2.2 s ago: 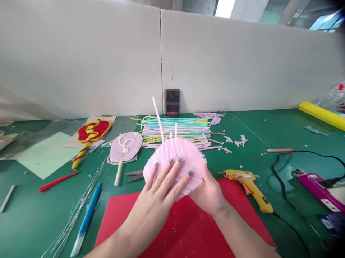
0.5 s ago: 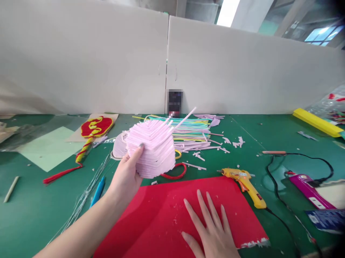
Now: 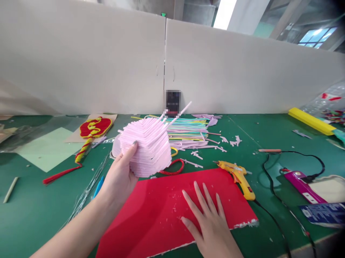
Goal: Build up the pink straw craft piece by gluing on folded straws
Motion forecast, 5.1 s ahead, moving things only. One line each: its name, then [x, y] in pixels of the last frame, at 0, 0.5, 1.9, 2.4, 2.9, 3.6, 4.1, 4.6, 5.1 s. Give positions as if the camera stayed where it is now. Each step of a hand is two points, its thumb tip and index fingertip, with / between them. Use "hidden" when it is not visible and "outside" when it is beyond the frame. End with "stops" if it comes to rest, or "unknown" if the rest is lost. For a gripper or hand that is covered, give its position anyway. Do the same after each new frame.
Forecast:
pink woven craft piece: [146, 147] [157, 156] [175, 182] [178, 175] [175, 180] stops
red mat: [177, 209] [176, 203] [173, 201] stops
yellow hot glue gun: [237, 174] [237, 174] [237, 174] [237, 174] [237, 174] [236, 167] [212, 153] stops
left hand: [138, 144]/[140, 136] [149, 152]/[151, 145] unknown
right hand: [184, 218]/[183, 192] [182, 210]/[183, 185] [182, 162]/[183, 161] [184, 154]/[184, 152] [203, 156]/[202, 158] [235, 172]/[241, 176] [209, 166]/[219, 158] [212, 167]/[218, 161] [213, 167]/[218, 161]

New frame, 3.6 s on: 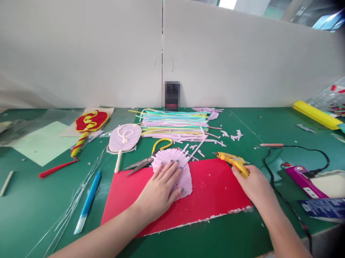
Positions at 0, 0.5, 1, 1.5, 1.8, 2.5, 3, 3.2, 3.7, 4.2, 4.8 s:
yellow hot glue gun: [236, 162] [212, 148] [213, 151] [214, 151] [214, 151] [220, 149] [227, 152] stops
left hand: [180, 188]/[184, 170] [180, 189]/[184, 173] [178, 186]/[184, 174] [179, 191]/[186, 177] [183, 193]/[188, 177] [188, 198]/[187, 179] [184, 195]/[187, 182] stops
right hand: [235, 166]/[241, 170] [208, 161]/[219, 153] [211, 161]/[217, 155] [212, 161]/[218, 155] [213, 161]/[218, 156] [217, 158]/[224, 154] [206, 147]/[205, 146] [189, 140]/[187, 141] [189, 135]/[186, 135] [184, 137]/[182, 138] [186, 134]/[187, 134]

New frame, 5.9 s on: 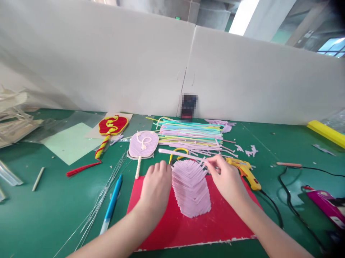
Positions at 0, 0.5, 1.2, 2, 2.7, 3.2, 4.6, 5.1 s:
pink woven craft piece: [191, 188] [190, 187] [193, 188] [197, 185] [200, 188] [203, 191] [203, 191] [200, 190]
long pink straw: [198, 159] [201, 212] [202, 213] [209, 215] [217, 202] [216, 175] [230, 187] [229, 199]
left hand: [162, 177]/[168, 176] [163, 166]/[162, 167] [173, 171]/[174, 164] [179, 167]/[179, 162] [184, 171]/[182, 165] [178, 177]/[188, 168] [200, 187]/[201, 199] [214, 220]/[204, 189]
right hand: [207, 163]/[207, 165] [208, 202]/[202, 202] [212, 201]/[205, 202] [218, 201]/[214, 200] [230, 185]/[226, 182] [232, 179]/[229, 180] [220, 185]/[220, 187] [220, 195]/[221, 197]

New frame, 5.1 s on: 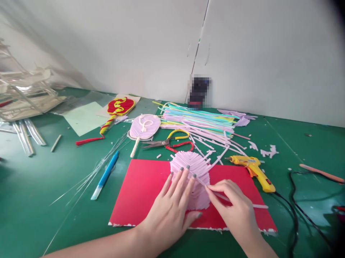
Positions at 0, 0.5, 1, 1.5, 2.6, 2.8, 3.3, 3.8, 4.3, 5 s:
long pink straw: [219, 196] [215, 199] [214, 198] [215, 198] [217, 196] [217, 199] [215, 202] [215, 201] [214, 200] [216, 188]
left hand: [198, 212]/[194, 180] [197, 214]/[187, 179] [194, 210]/[183, 177] [192, 207]/[185, 177] [206, 223]/[200, 183] [201, 224]/[197, 184] [200, 221]/[190, 181] [198, 215]/[189, 177] [197, 211]/[188, 175] [196, 212]/[192, 178]
right hand: [210, 189]/[211, 192] [206, 193]/[205, 197] [205, 193]/[204, 196] [205, 192]/[202, 192] [206, 186]/[202, 185] [206, 189]/[201, 185] [205, 191]/[198, 185] [204, 192]/[196, 186] [204, 190]/[198, 186] [212, 186]/[201, 184]

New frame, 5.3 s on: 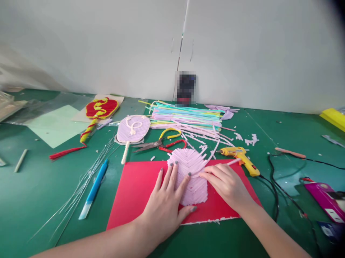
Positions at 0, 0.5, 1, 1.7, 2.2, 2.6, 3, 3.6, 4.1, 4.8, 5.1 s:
long pink straw: [205, 173] [204, 169] [203, 171] [210, 185] [210, 185] [210, 182] [206, 171] [202, 169] [202, 169] [202, 178] [207, 179]
right hand: [210, 176]/[200, 175] [211, 171]/[203, 170] [206, 174]/[203, 174] [194, 180]/[192, 178] [196, 179]/[192, 178] [198, 178]/[190, 177] [195, 177]/[189, 179] [210, 171]/[200, 171] [211, 171]/[201, 170] [190, 176]/[193, 179] [193, 178]/[192, 180]

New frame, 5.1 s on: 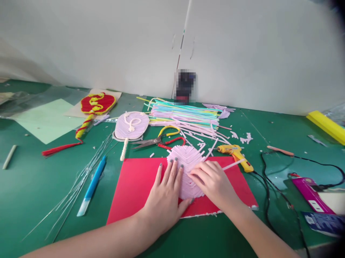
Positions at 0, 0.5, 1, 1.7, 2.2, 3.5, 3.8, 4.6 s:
long pink straw: [205, 175] [207, 181] [205, 185] [206, 184] [206, 184] [206, 179] [209, 178] [204, 172]
left hand: [192, 198]/[183, 169] [192, 197]/[182, 169] [192, 197]/[183, 170] [192, 197]/[183, 169] [192, 198]/[186, 169] [195, 202]/[186, 172] [195, 202]/[186, 173] [196, 205]/[186, 174]

